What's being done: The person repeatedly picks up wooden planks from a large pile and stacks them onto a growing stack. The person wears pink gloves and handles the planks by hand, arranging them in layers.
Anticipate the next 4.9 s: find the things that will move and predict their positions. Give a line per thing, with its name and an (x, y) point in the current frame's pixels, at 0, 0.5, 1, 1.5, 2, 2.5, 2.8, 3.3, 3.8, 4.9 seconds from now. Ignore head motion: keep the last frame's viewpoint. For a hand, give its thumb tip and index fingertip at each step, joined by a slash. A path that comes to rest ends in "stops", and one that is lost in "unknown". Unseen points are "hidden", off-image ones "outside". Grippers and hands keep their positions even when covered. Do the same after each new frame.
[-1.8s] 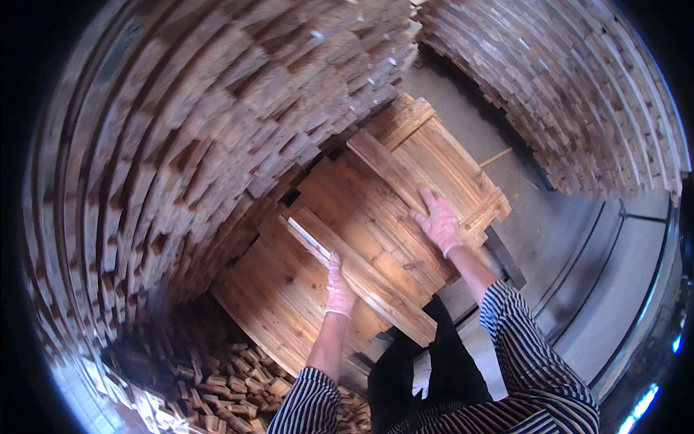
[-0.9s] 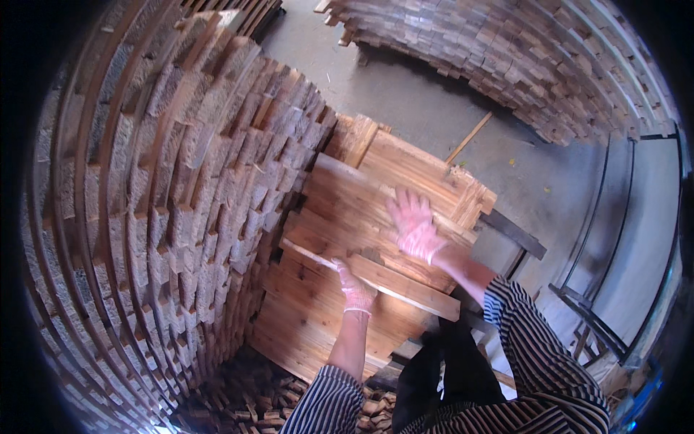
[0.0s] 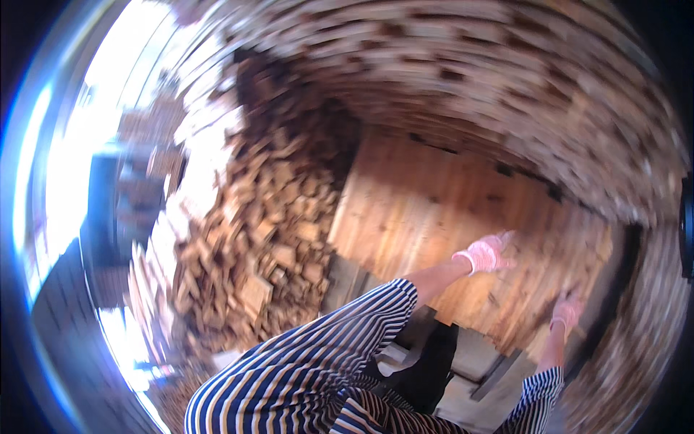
bunch of wooden planks: hidden hidden (167, 235) (178, 215) (171, 224) (204, 249) (225, 254) (325, 227) (479, 229) (508, 267)
left hand: (515, 267)/(514, 231) (296, 301)/(303, 290) (219, 302)/(219, 283) (216, 268)/(223, 259) (208, 239)/(225, 242) (219, 260)/(243, 244) (236, 263)/(259, 251) (356, 259)/(350, 248) (468, 207)/(472, 208) (503, 216)/(506, 214)
right hand: (566, 291)/(584, 284) (279, 249)/(288, 213) (181, 241)/(184, 217) (202, 231)/(207, 194) (190, 233)/(199, 214) (235, 283)/(252, 246) (281, 333)/(303, 282) (358, 282)/(385, 233) (460, 273)/(501, 260) (511, 277)/(544, 262)

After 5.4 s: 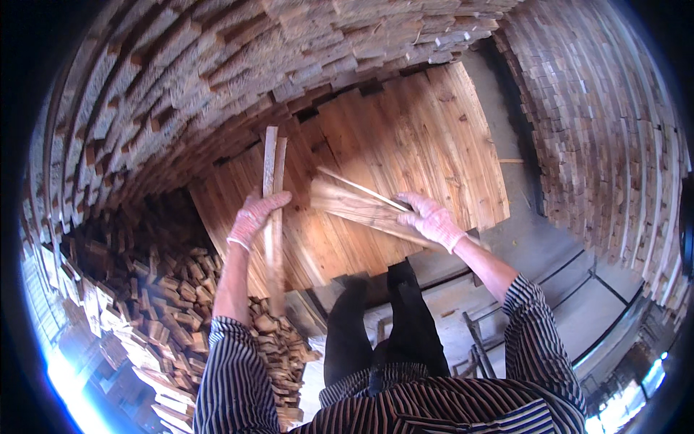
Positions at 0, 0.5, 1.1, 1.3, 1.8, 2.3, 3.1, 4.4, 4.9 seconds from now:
bunch of wooden planks: (273, 212) (256, 210) (268, 179) (255, 182) (251, 177) (256, 162) (256, 162) (256, 162) hidden
knotty wooden plank: (380, 215) (394, 214) (394, 210) (415, 160) (393, 110) (401, 97) (401, 97) (401, 97) hidden
thin wood strip: (367, 190) (424, 297) hidden hidden hidden hidden hidden hidden hidden
light wooden plank: hidden hidden hidden hidden hidden (270, 291) (244, 308) (305, 262) (282, 268)
light wooden plank: hidden hidden hidden hidden hidden hidden (171, 369) (435, 218) (386, 232)
left hand: (292, 196)/(280, 193) (278, 213)/(256, 185) (275, 192)/(258, 168) (256, 190)/(242, 169) (257, 189)/(247, 167) (305, 274)/(294, 262) (257, 349)/(262, 328) (311, 266)/(304, 252) (336, 284)/(308, 268)
right hand: (401, 217)/(401, 193) (458, 281)/(454, 258) (413, 224)/(400, 195) (428, 173)/(411, 144) (400, 125)/(374, 96) (359, 266)/(330, 254) (193, 392)/(199, 373) (434, 231)/(422, 206) (428, 237)/(413, 201)

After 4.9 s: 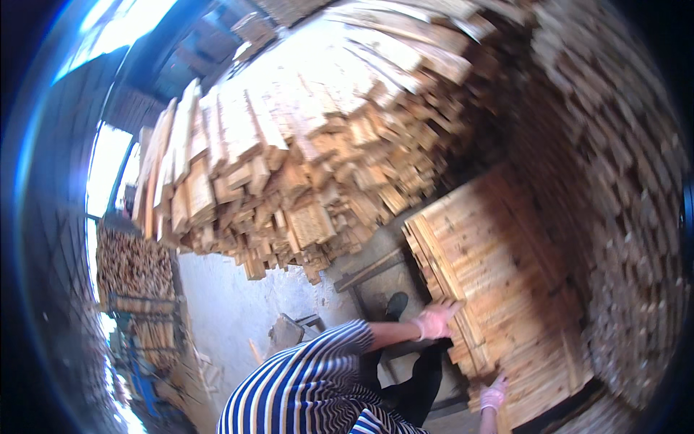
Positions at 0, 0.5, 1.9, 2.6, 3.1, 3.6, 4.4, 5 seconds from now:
light wooden plank: (439, 266) hidden hidden hidden hidden hidden hidden (465, 290)
bundle of wooden planks: hidden hidden (188, 129) (197, 152) (213, 137) (248, 220) (395, 219) (492, 220)
left hand: (453, 331)/(462, 302) (284, 285)/(281, 274) (202, 213)/(211, 214) (226, 222)/(220, 224) (223, 185)/(242, 183) (228, 233)/(263, 220) (433, 339)/(444, 297) (488, 287)/(497, 259)
right hand: (478, 387)/(506, 369) (304, 242)/(319, 194) (189, 143)/(199, 113) (198, 165)/(217, 123) (216, 180)/(235, 135) (250, 251)/(289, 192) (442, 351)/(484, 293) (487, 282)/(522, 255)

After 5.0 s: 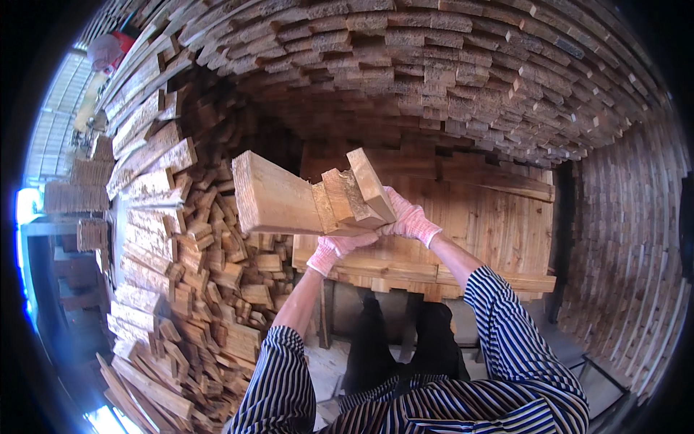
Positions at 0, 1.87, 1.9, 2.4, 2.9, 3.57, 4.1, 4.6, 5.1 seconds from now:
bundle of wooden planks: (320, 201) hidden hidden hidden hidden hidden hidden (352, 199) (352, 199)
bundle of wooden planks: hidden (128, 354) (124, 359) (125, 321) (131, 280) (227, 297) (273, 196) (410, 170) (455, 235)
left hand: (373, 243)/(360, 216) (151, 354)/(149, 343) (151, 359)/(150, 348) (145, 337)/(150, 347) (135, 285)/(154, 290) (204, 317)/(222, 306) (331, 286)/(325, 260) (407, 205)/(412, 203) (447, 233)/(432, 228)
right hand: (370, 239)/(372, 190) (142, 358)/(133, 334) (139, 359)/(134, 341) (150, 324)/(138, 289) (132, 264)/(152, 266) (212, 307)/(220, 282) (310, 285)/(292, 197) (410, 230)/(430, 188) (462, 246)/(479, 242)

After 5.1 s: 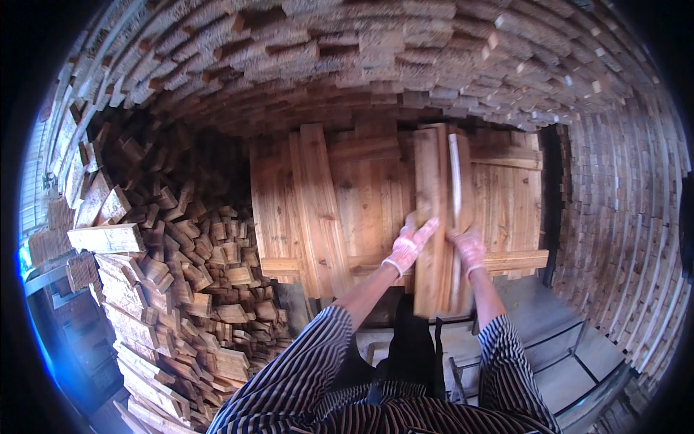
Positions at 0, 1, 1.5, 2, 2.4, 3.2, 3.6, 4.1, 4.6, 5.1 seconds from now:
reddish wooden plank: hidden (284, 219) (268, 212) (264, 207) (264, 207) (264, 207) (264, 207) (264, 207) hidden hidden
flat wooden plank: hidden (323, 212) (315, 212) (284, 213) (284, 213) (284, 213) hidden hidden hidden hidden
wooden plank: hidden (390, 208) (382, 207) (382, 207) (352, 200) (304, 210) hidden hidden hidden hidden
narrow wood offcut: hidden hidden hidden hidden hidden hidden hidden hidden (449, 273) outside
left hand: (432, 221)/(416, 213) (282, 214)/(279, 216) (266, 205)/(257, 194) (269, 203)/(261, 192) (276, 205)/(261, 191) (272, 200)/(270, 193) (271, 198)/(272, 195) (273, 196)/(273, 194) (284, 183)/(273, 176) (447, 212)/(413, 195)
right hand: (451, 233)/(470, 224) (376, 220)/(403, 192) (305, 226)/(324, 202) (330, 212)/(350, 186) (348, 211)/(359, 187) (310, 214)/(331, 193) (473, 219)/(493, 203) (333, 208)/(352, 188) (434, 237)/(434, 224) outside

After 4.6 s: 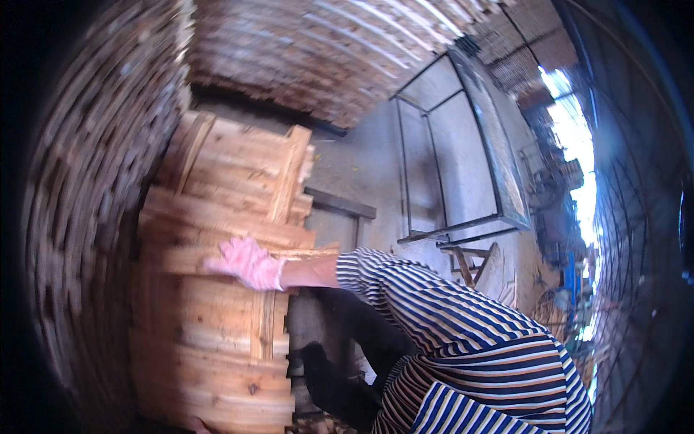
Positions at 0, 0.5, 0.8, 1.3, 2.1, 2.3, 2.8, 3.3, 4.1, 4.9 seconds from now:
narrow wood offcut: (271, 255) (565, 165) hidden hidden hidden hidden hidden hidden hidden hidden
narrow reddish plank: hidden (217, 254) (217, 263) (220, 389) (218, 378) (211, 352) (207, 326) hidden hidden hidden
narrow wooden plank: hidden hidden hidden (197, 242) (208, 324) (191, 324) hidden hidden hidden hidden
long wooden plank: hidden (221, 227) (221, 227) (221, 227) (221, 227) (221, 227) (221, 227) (294, 276) (264, 337) hidden
left hand: (177, 398)/(172, 404) (211, 242)/(194, 271) (214, 244)/(199, 278) (214, 378)/(208, 398) (212, 377)/(210, 380) (202, 359)/(207, 345) (216, 428)/(219, 431) (217, 422)/(226, 430) (224, 402)/(208, 429) (244, 376)/(223, 408)
right hand: (229, 266)/(215, 262) (538, 174)/(539, 161) (360, 197)/(350, 167) (222, 257)/(200, 246) (201, 337)/(186, 313) (214, 368)/(194, 336) (204, 308)/(183, 286) (289, 281)/(286, 279) (270, 363)/(269, 338) (196, 282)/(199, 260)

